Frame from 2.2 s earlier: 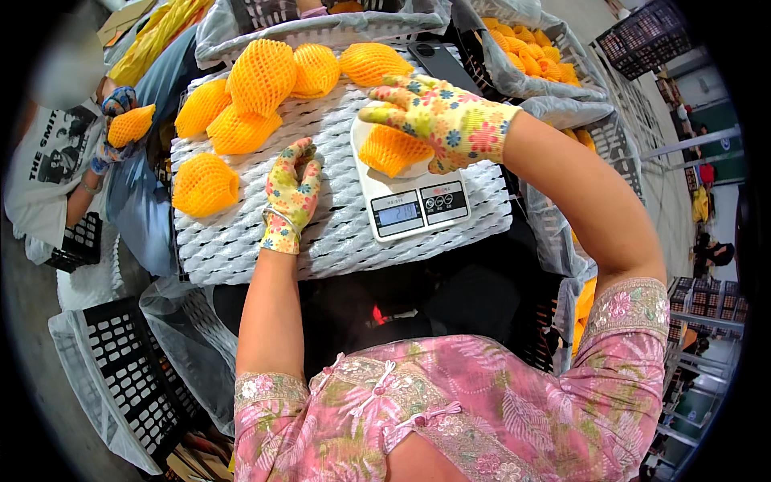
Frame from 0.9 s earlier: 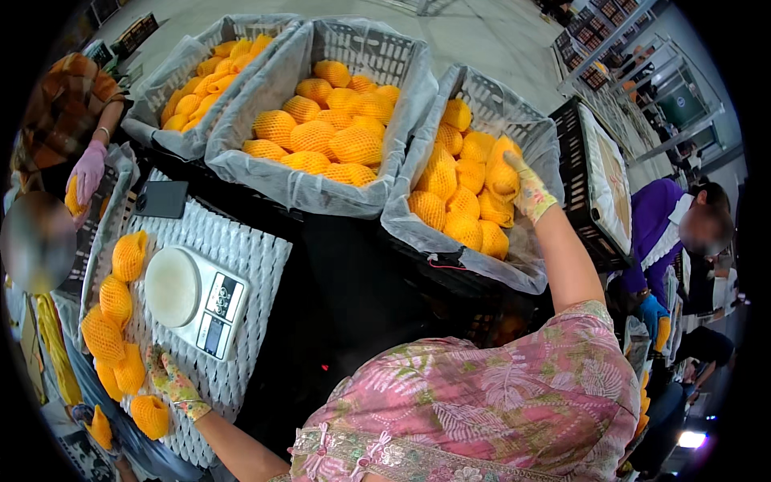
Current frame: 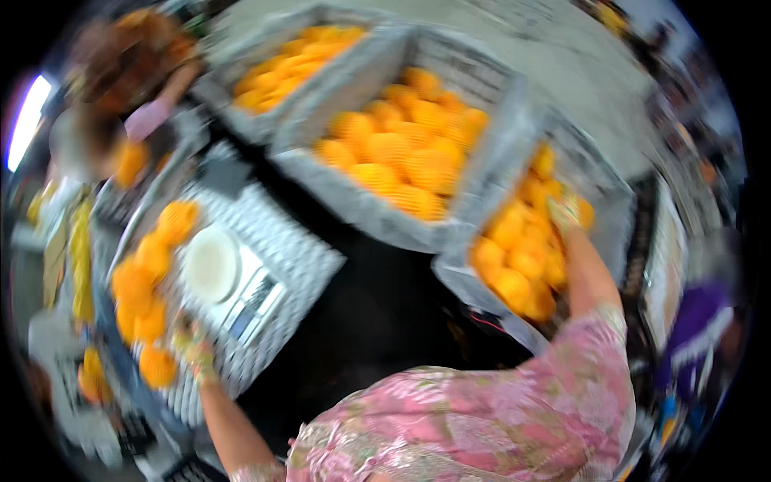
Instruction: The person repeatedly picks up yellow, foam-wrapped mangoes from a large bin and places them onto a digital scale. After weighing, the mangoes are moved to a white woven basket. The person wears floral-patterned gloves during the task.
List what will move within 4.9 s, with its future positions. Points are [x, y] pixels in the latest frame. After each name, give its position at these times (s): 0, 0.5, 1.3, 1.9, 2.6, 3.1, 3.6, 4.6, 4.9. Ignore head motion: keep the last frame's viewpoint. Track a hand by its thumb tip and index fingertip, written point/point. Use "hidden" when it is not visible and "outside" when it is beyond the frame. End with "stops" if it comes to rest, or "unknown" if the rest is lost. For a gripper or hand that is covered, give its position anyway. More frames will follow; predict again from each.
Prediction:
yellow foam-wrapped mango: [133, 283] [133, 290] [204, 253] [195, 266] [193, 272] [440, 164] [531, 186] hidden hidden
left hand: [192, 335]/[178, 322] [156, 287]/[118, 288] [219, 277]/[177, 233] [205, 310]/[189, 298] [202, 317]/[186, 306] [190, 320]/[178, 307] [193, 315]/[181, 303] [183, 293]/[144, 281] [184, 291]/[150, 273]
right hand: [537, 200]/[550, 186] [563, 203]/[569, 194] [391, 155]/[382, 116] [239, 266]/[192, 237] [206, 288]/[185, 273] [465, 178]/[439, 143] [542, 176]/[550, 187] [547, 152]/[563, 148] [533, 125]/[548, 111]

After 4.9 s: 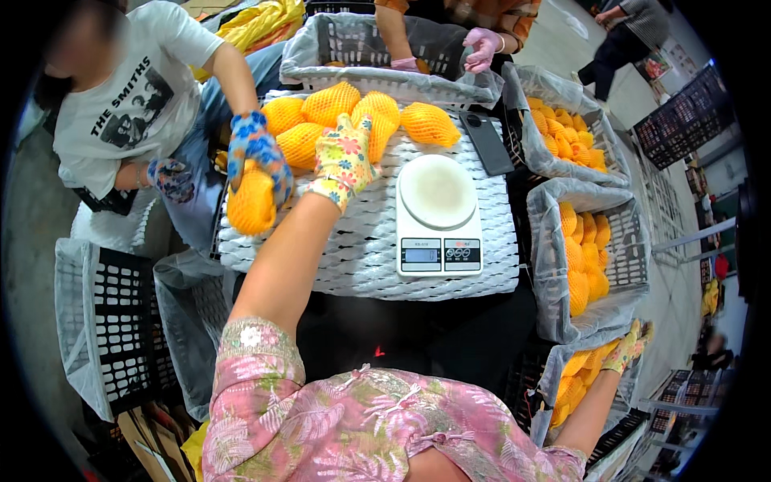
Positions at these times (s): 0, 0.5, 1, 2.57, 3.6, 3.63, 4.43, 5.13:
yellow foam-wrapped mango: [372, 128] [443, 175] [441, 176] [585, 384] [633, 286] [626, 267] [587, 229] hidden
yellow foam-wrapped mango: hidden [297, 219] [312, 213] [301, 190] [421, 186] [427, 187] [431, 200] [423, 199]
left hand: [379, 166]/[369, 118] [421, 198]/[403, 144] [319, 231]/[298, 184] [305, 222]/[311, 162] [441, 220]/[439, 154] [448, 219]/[447, 153] [350, 205]/[340, 182] [351, 200]/[347, 180]
right hand: [638, 322]/[648, 322] [571, 241]/[584, 220] [460, 202]/[488, 174] [580, 376]/[599, 379] [623, 297]/[640, 276] [616, 283]/[635, 261] [593, 210]/[608, 197] [450, 225]/[411, 177]

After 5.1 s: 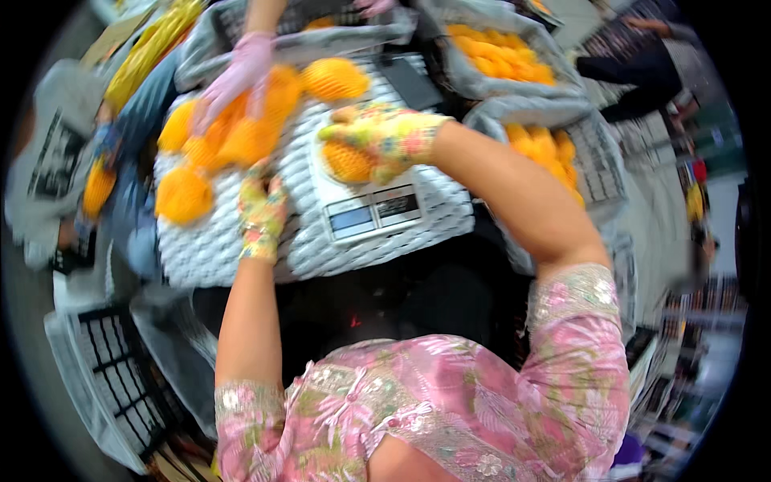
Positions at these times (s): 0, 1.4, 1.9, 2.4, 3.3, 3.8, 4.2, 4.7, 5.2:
yellow foam-wrapped mango: [349, 157] [575, 307] hidden hidden hidden hidden hidden [600, 305] hidden
yellow foam-wrapped mango: hidden [253, 127] [261, 121] [271, 126] [359, 126] [360, 126] [325, 129] [320, 118] [562, 183]
left hand: [277, 181]/[268, 162] [281, 183]/[273, 164] [263, 146]/[222, 124] [275, 139]/[253, 120] [277, 169]/[274, 156] [283, 170]/[281, 157] [277, 175]/[273, 159] [261, 173]/[258, 158] [255, 185]/[251, 169]
right hand: [379, 177]/[323, 139] [584, 300]/[585, 304] [613, 276]/[622, 282] [607, 247]/[624, 238] [465, 183]/[484, 149] [357, 125]/[403, 98] [303, 137]/[313, 82] [336, 154]/[348, 88] [559, 198]/[572, 171]

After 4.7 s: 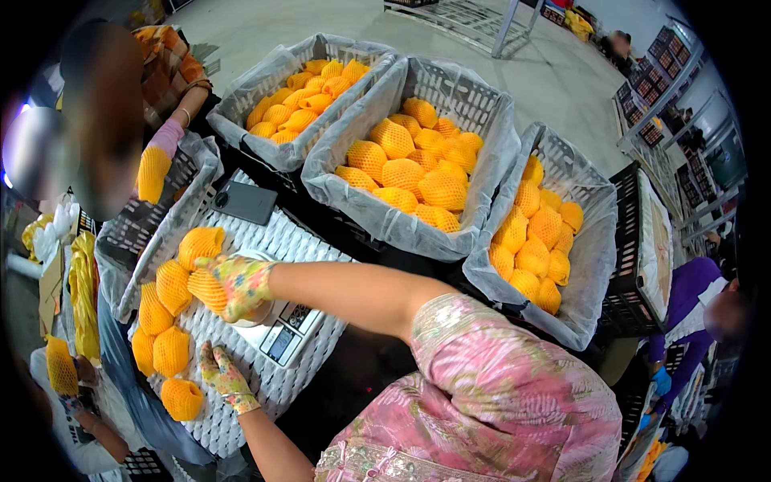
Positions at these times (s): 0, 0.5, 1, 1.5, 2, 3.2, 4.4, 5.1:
yellow foam-wrapped mango: [212, 289] [436, 148] [422, 148] hidden hidden hidden [423, 154] hidden
yellow foam-wrapped mango: [171, 351] [171, 351] [171, 351] [177, 340] [237, 286] [231, 297] [456, 165] hidden
left hand: [216, 349]/[207, 340] [219, 360]/[208, 351] [228, 350]/[216, 341] [195, 348]/[158, 333] [255, 305]/[209, 273] [228, 336]/[218, 324] [222, 350]/[210, 338] [193, 380]/[157, 386]
right hand: [235, 314]/[207, 258] [442, 165]/[435, 130] [430, 158]/[419, 131] [416, 202]/[407, 166] [398, 231]/[392, 193] [256, 295]/[206, 256] [459, 176]/[457, 154] [449, 164]/[435, 142]

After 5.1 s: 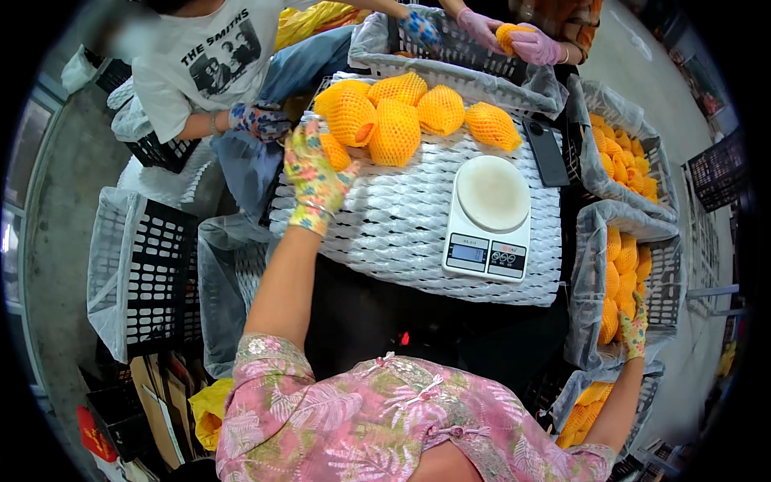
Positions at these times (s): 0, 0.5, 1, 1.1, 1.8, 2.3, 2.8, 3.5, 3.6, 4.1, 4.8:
yellow foam-wrapped mango: [329, 152] [403, 192] [499, 186] [493, 184] [493, 184] [481, 175] [658, 253] [639, 261] hidden hidden hidden
yellow foam-wrapped mango: [493, 125] [493, 125] [493, 125] [493, 125] [493, 125] [493, 125] [493, 125] [493, 125] [493, 125] [495, 122] [510, 185]
left hand: [355, 161]/[327, 122] [413, 209]/[402, 151] [494, 205]/[489, 144] [464, 193]/[456, 136] [415, 209]/[418, 181] [403, 206]/[407, 184] [387, 208]/[390, 187] [398, 213]/[402, 189] [402, 214]/[406, 190] [423, 213]/[421, 188] [420, 211]/[419, 188]
right hand: [623, 315]/[635, 295] [605, 311]/[605, 299] [606, 312]/[604, 301] [605, 312]/[603, 301] [544, 227]/[565, 192] [477, 194]/[488, 156] [652, 255]/[663, 250] [642, 258]/[657, 253] [645, 249]/[658, 245] [498, 140]/[513, 105] [511, 212]/[527, 164]

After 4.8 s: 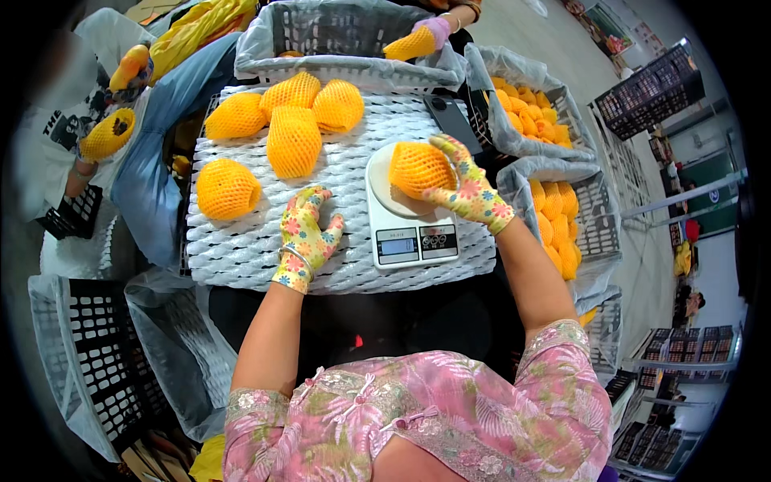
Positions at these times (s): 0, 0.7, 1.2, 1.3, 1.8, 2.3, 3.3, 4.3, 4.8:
yellow foam-wrapped mango: [422, 170] [427, 173] [405, 161] [462, 158] [577, 223] [556, 194] [562, 218] [562, 218] hidden
left hand: [335, 219]/[328, 195] [326, 214]/[322, 194] [304, 214]/[303, 195] [303, 213]/[302, 194] [299, 220]/[296, 201] [294, 224]/[289, 206] [294, 203]/[282, 184] [289, 206]/[284, 186] [331, 220]/[324, 197]
right hand: [429, 196]/[435, 144] [450, 188]/[459, 142] [407, 188]/[405, 141] [456, 185]/[454, 138] [570, 221]/[582, 219] [554, 192]/[567, 194] [590, 358]/[578, 360] [584, 340]/[582, 346] [590, 245]/[596, 238]

